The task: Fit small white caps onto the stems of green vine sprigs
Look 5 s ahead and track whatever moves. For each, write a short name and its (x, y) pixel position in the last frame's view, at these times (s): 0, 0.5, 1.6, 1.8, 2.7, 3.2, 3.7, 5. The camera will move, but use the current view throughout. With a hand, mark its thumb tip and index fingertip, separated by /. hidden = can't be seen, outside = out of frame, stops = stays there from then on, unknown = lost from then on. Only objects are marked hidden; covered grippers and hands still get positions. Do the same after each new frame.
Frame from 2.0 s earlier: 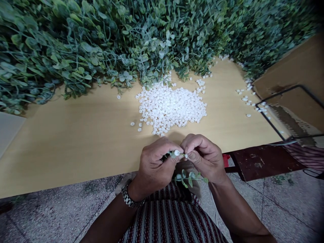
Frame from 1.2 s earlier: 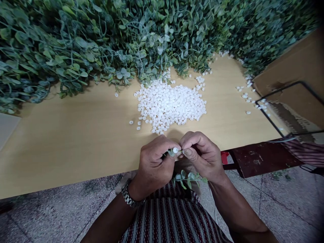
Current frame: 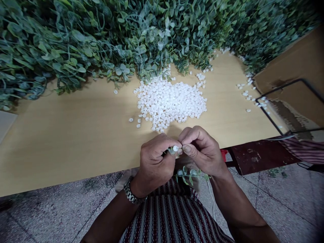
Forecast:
green vine sprig: (181, 166) (182, 166) (182, 169) (185, 167) stops
small white cap: (183, 148) (185, 149) (189, 148) (189, 148) (193, 153) (190, 154) hidden (190, 154)
left hand: (178, 148)/(184, 152) (180, 148)/(184, 151) (179, 150)/(185, 155) (186, 150)/(188, 152) (188, 152)/(192, 158) (185, 152)/(190, 157) (186, 153)/(191, 158) (186, 155)/(194, 160)
right hand: (184, 147)/(187, 149) (186, 147)/(187, 150) (185, 148)/(188, 152) (190, 147)/(192, 149) (194, 152)/(196, 156) (191, 152)/(192, 156) (192, 151)/(193, 156) (189, 154)/(192, 156)

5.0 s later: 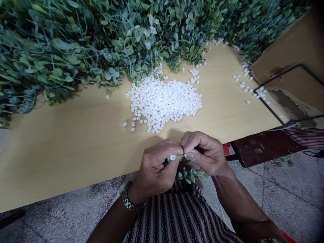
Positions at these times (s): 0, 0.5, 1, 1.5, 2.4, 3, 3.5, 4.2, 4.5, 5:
green vine sprig: (183, 169) (182, 171) (182, 170) (178, 163) (181, 179) (167, 168) (160, 157) (166, 160) (171, 164) (173, 159)
small white cap: (185, 155) (185, 153) (184, 153) (182, 148) (178, 154) hidden hidden hidden hidden hidden
small white cap: hidden hidden hidden hidden hidden hidden (173, 118) (188, 142) (190, 151) (185, 156)
left hand: (182, 156)/(189, 162) (181, 156)/(187, 160) (180, 155)/(187, 159) (180, 149)/(183, 154) (194, 160)/(189, 154) (173, 151)/(172, 158) (165, 145)/(162, 149) (173, 148)/(176, 147) (178, 151)/(183, 156) (175, 154)/(182, 159)
right hand: (185, 155)/(188, 157) (186, 154)/(188, 157) (185, 153)/(187, 157) (190, 148)/(186, 144) (189, 159)/(184, 159) (185, 141)/(177, 132) (179, 120)/(177, 123) (188, 143)/(188, 144) (190, 149)/(190, 151) (187, 154)/(185, 158)

